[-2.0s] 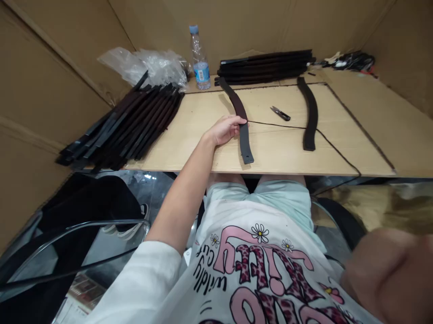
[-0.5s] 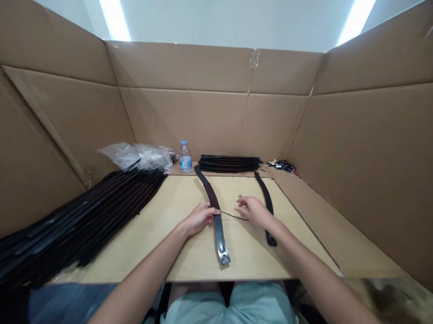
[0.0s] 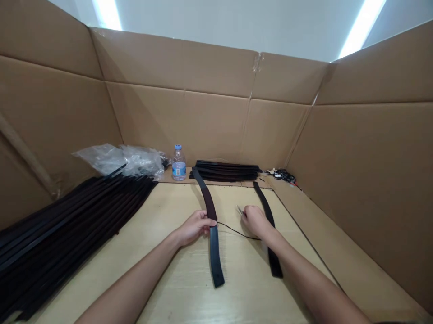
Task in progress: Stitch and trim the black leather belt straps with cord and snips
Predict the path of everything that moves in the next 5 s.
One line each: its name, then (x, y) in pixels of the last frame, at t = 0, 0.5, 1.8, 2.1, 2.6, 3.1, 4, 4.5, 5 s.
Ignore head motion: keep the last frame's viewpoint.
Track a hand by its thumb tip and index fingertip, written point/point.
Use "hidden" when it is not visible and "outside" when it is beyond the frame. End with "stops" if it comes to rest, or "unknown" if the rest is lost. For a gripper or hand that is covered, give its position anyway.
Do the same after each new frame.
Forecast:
black strap with cord-wrapped middle: (210, 206) (205, 206) (209, 216) (207, 216) (205, 216) (201, 213) (205, 214) stops
black thread snips: (242, 212) (222, 235) (230, 227) (229, 228) hidden hidden hidden hidden (220, 230)
thin dark cord: (247, 237) (247, 237) (247, 237) (247, 237) (313, 318) (293, 319) outside outside outside
left hand: (219, 225)/(217, 223) (217, 223)/(216, 221) (224, 235)/(222, 227) (221, 234)/(219, 227) (216, 229)/(214, 225) (214, 225)/(211, 222) (215, 230)/(215, 224) (216, 231)/(215, 226) (215, 221)/(215, 224)
right hand: (244, 217)/(243, 219) (221, 228)/(218, 243) (219, 225)/(216, 223) (218, 226)/(216, 226) (219, 228)/(216, 232) (218, 229)/(218, 236) (217, 226)/(218, 238) (217, 226)/(216, 236) (215, 224)/(219, 234)

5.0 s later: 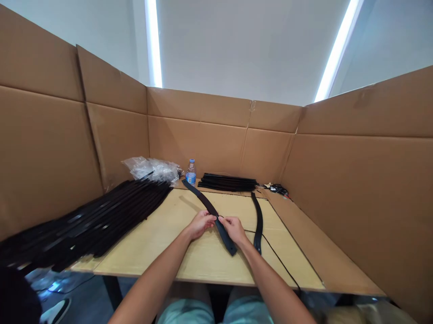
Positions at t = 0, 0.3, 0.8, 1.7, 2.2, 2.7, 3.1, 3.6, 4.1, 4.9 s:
black strap with cord-wrapped middle: (210, 208) (210, 208) (210, 208) (210, 209) (208, 213) (224, 222) (242, 218) (245, 220) (245, 221) (239, 225)
black thread snips: (221, 219) (225, 218) (232, 216) hidden hidden hidden (226, 225) stops
left hand: (218, 214)/(218, 216) (217, 213)/(219, 216) (216, 213)/(218, 215) (216, 215)/(218, 217) (220, 227)/(220, 225) (180, 222)/(215, 220) (169, 248)/(206, 221) (208, 280)/(202, 223) (182, 238)/(203, 223) (174, 226)/(205, 220)
right hand: (217, 217)/(220, 226) (218, 216)/(220, 225) (224, 214)/(225, 217) (224, 219)/(225, 219) (216, 221)/(218, 228) (233, 235)/(235, 233) (254, 244)/(258, 243) (257, 246)/(262, 248) (256, 246)/(261, 248) (250, 247)/(255, 249)

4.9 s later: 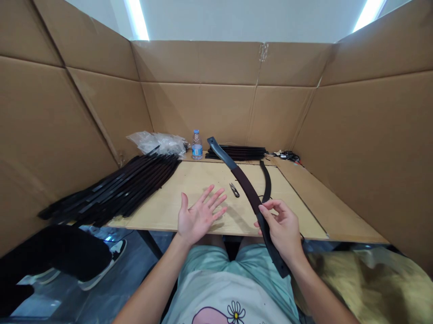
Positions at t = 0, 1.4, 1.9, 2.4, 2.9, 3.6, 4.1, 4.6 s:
black strap with cord-wrapped middle: (248, 188) (217, 208) (215, 208) (212, 202) (211, 168) (193, 169) (205, 182) (209, 189)
black thread snips: (234, 190) (234, 190) (234, 190) (234, 190) (234, 190) (234, 189) (234, 168) (235, 179)
left hand: (184, 191)/(213, 185) (239, 226)/(231, 217) (244, 233)/(238, 218) (233, 211)/(229, 208) (228, 175)/(224, 172) (209, 167)/(203, 168) (220, 183)/(216, 183) (226, 189)/(222, 190)
right hand: (259, 206)/(264, 208) (234, 223)/(231, 222) (235, 214)/(236, 220) (230, 201)/(232, 207) (226, 167)/(226, 170) (238, 192)/(238, 192) (237, 171)/(233, 170) (239, 184)/(233, 178)

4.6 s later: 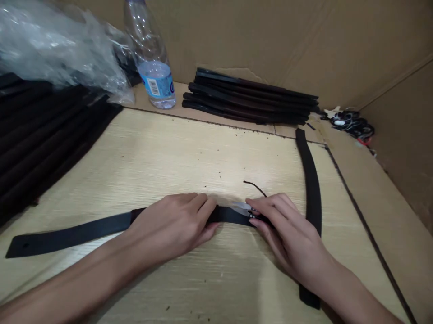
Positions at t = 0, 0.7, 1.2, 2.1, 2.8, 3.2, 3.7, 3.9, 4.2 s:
black thread snips: (251, 212) (242, 216) stops
left hand: (219, 222)/(210, 214) (219, 220)/(214, 209) stops
right hand: (258, 221)/(246, 202) (251, 225)/(237, 208) (253, 225)/(237, 207) stops

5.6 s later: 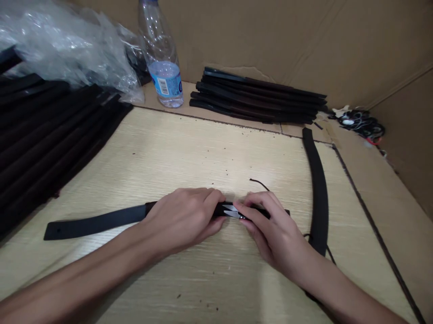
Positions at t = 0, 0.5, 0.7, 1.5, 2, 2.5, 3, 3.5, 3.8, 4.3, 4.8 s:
black thread snips: (242, 212) (243, 212) (246, 212) (244, 211) (242, 211) (243, 212) (241, 211) (242, 211) (238, 212) (243, 211) (234, 212)
left hand: (222, 216)/(223, 203) (220, 216)/(220, 204) (221, 216)/(218, 206) (221, 216)/(219, 205) (220, 214)/(223, 189) (220, 215)/(224, 191) (219, 215)/(225, 190) (220, 216)/(226, 189) (219, 215)/(227, 190) (219, 215)/(225, 193) (219, 216)/(225, 195)
right hand: (248, 218)/(233, 206) (249, 218)/(234, 205) (253, 218)/(240, 203) (252, 218)/(237, 203) (244, 215)/(233, 204) (247, 215)/(236, 206) (242, 216)/(235, 208) (246, 216)/(234, 205) (242, 216)/(230, 208) (246, 218)/(233, 205) (237, 217)/(225, 208)

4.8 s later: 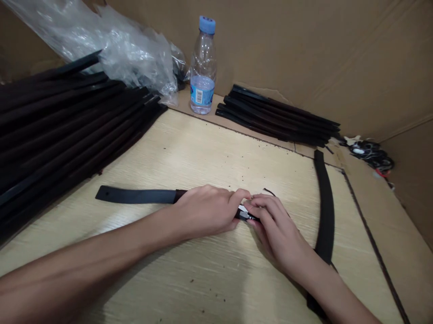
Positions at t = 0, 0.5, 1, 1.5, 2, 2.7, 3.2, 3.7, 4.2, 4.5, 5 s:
black strap with cord-wrapped middle: (206, 202) (208, 202) (207, 202) (207, 202) (207, 202) (207, 202) (205, 201) (208, 203) (207, 204) (210, 202) (219, 192)
black thread snips: (249, 213) (255, 215) (251, 214) (257, 215) (250, 213) (252, 215) (251, 215) (299, 198) (307, 200) stops
left hand: (234, 216)/(240, 198) (232, 217)/(240, 198) (233, 217)/(239, 200) (233, 217)/(240, 199) (233, 218)/(239, 200) (233, 218)/(240, 201) (233, 218)/(239, 200) (236, 223)/(235, 211) (237, 224)/(232, 215) (242, 220)/(242, 210) (244, 208)/(250, 209)
right hand: (252, 219)/(242, 209) (259, 220)/(249, 210) (254, 220)/(243, 210) (261, 221)/(251, 209) (252, 219)/(242, 208) (255, 222)/(243, 208) (253, 221)/(242, 207) (295, 199)/(289, 191) (276, 222)/(272, 200) (268, 231)/(248, 213) (278, 230)/(257, 212)

